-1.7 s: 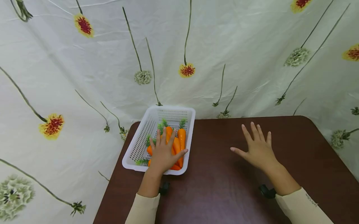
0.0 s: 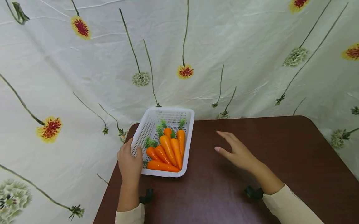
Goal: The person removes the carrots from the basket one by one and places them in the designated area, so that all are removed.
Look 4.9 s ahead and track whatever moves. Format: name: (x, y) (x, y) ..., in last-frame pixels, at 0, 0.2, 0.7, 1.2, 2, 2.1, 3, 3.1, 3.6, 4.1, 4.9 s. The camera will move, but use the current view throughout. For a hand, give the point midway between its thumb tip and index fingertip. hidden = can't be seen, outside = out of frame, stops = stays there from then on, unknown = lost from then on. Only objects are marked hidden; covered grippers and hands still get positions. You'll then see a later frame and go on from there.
left hand: (129, 142) (123, 145) (116, 155) (116, 159) (118, 157) (118, 158) (120, 160) (121, 160) (123, 161) stops
right hand: (209, 140) (204, 141) (192, 150) (182, 152) (175, 151) (174, 151) (163, 154) (161, 156) (155, 160) (153, 163) (154, 164)

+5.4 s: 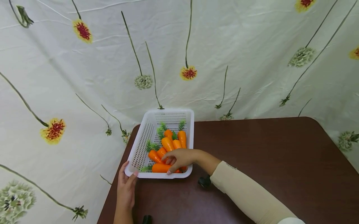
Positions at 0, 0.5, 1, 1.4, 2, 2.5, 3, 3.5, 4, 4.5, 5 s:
orange toy carrot: (164, 169) (163, 168) (160, 165) (160, 164) (166, 153) (172, 146) (183, 141) (195, 138) (206, 139) (216, 142) (221, 145)
right hand: (157, 167) (158, 166) (159, 162) (160, 161) (167, 152) (173, 148) (182, 144) (193, 142) (203, 143) (212, 146) (218, 148)

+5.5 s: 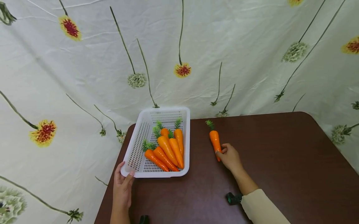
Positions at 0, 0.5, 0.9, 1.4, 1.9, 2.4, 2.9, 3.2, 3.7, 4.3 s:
right hand: (212, 149) (212, 149) (214, 148) (214, 143) (205, 141) (195, 141) (186, 141) (181, 141) (170, 143) (162, 140)

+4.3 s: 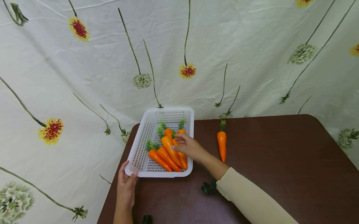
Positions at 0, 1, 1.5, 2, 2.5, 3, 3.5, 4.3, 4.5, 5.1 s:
light orange toy carrot: (171, 149) (171, 149) (171, 149) (171, 149) (172, 152) (173, 156) (173, 157) (172, 153) (171, 151) (173, 147)
right hand: (166, 140) (159, 136) (158, 136) (157, 139) (157, 141) (159, 146) (156, 149) (157, 143) (158, 140) (163, 136)

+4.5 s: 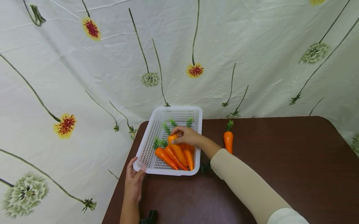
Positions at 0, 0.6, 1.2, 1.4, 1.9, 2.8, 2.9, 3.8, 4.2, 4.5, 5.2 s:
light orange toy carrot: (177, 149) (179, 145) (185, 144) (189, 145) (197, 145) (223, 151) (226, 152) (241, 151) (241, 149) (240, 148) (234, 146)
right hand: (164, 138) (169, 134) (177, 131) (181, 130) (191, 131) (216, 136) (219, 137) (234, 136) stops

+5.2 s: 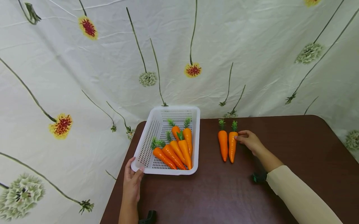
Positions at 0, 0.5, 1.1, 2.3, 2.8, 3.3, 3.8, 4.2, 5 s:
light orange toy carrot: (185, 152) (185, 152) (185, 152) (185, 152) (185, 152) (185, 152) (186, 154) (183, 153) (176, 158)
right hand: (229, 134) (230, 132) (224, 127) (190, 137) (178, 139) (172, 138) (168, 137) (165, 140) (162, 151)

